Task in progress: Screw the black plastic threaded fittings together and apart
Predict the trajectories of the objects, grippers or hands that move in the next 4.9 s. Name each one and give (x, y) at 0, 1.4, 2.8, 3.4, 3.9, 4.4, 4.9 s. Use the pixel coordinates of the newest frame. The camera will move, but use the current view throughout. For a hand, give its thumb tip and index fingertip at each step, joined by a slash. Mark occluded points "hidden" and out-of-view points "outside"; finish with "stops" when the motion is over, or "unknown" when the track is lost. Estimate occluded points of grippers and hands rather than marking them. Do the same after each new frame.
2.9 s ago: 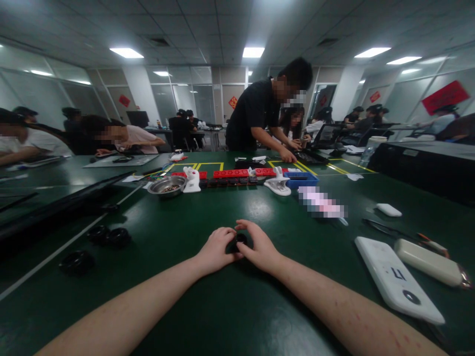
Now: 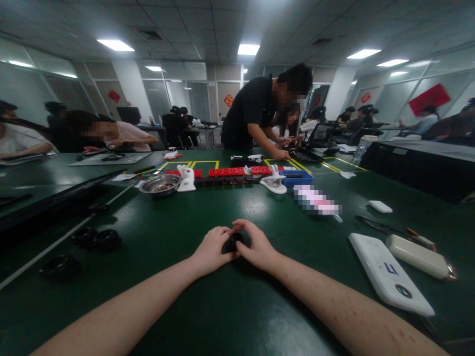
black plastic threaded fitting: (234, 242) (233, 242) (163, 246) (102, 260) (98, 260) (98, 260) (87, 251)
black plastic threaded fitting: (60, 268) (60, 268) (60, 268) (60, 268) (60, 268) (60, 268) (78, 254)
black plastic threaded fitting: (84, 237) (84, 237) (84, 237) (84, 237) (84, 237) (84, 237) (94, 231)
black plastic threaded fitting: (107, 240) (107, 240) (107, 240) (107, 240) (107, 240) (107, 240) (98, 233)
left hand: (237, 254)/(237, 238) (237, 254)/(237, 239) (171, 252)/(160, 250) (118, 263)/(103, 271) (38, 279)/(37, 284) (12, 247)/(61, 234) (66, 227)/(101, 222)
right hand: (239, 244)/(233, 224) (234, 243)/(234, 227) (237, 234)/(237, 220) (238, 234)/(236, 223) (237, 234)/(235, 227) (99, 258)/(124, 243) (107, 232)/(120, 224)

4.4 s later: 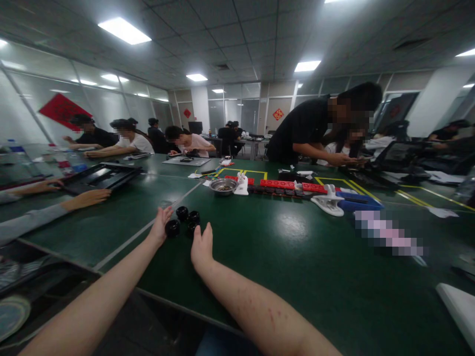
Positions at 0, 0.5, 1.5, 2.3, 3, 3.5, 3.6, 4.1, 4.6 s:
black plastic threaded fitting: (192, 229) (187, 222) (291, 220) (296, 223) stops
black plastic threaded fitting: (172, 228) (183, 222) hidden (289, 221) stops
black plastic threaded fitting: (182, 214) (188, 210) (286, 211) (281, 213) (247, 230) (294, 258) (293, 260) (294, 257) (292, 254)
black plastic threaded fitting: (194, 218) (193, 212) (293, 212) (298, 213) stops
left hand: (159, 208)/(174, 207) (180, 203)/(193, 205) (283, 205)/(282, 206) (284, 219)/(284, 212) (254, 238)/(252, 229) (306, 278)/(301, 258) (302, 276)/(301, 260) (296, 270)/(297, 256) (294, 266)/(291, 251)
right hand: (199, 227)/(208, 223) (199, 212)/(204, 209) (298, 209)/(297, 208) (309, 208)/(302, 209) (317, 209)/(313, 210) (295, 249)/(296, 240) (290, 261)/(293, 246) (294, 260)/(292, 239) (300, 262)/(291, 236)

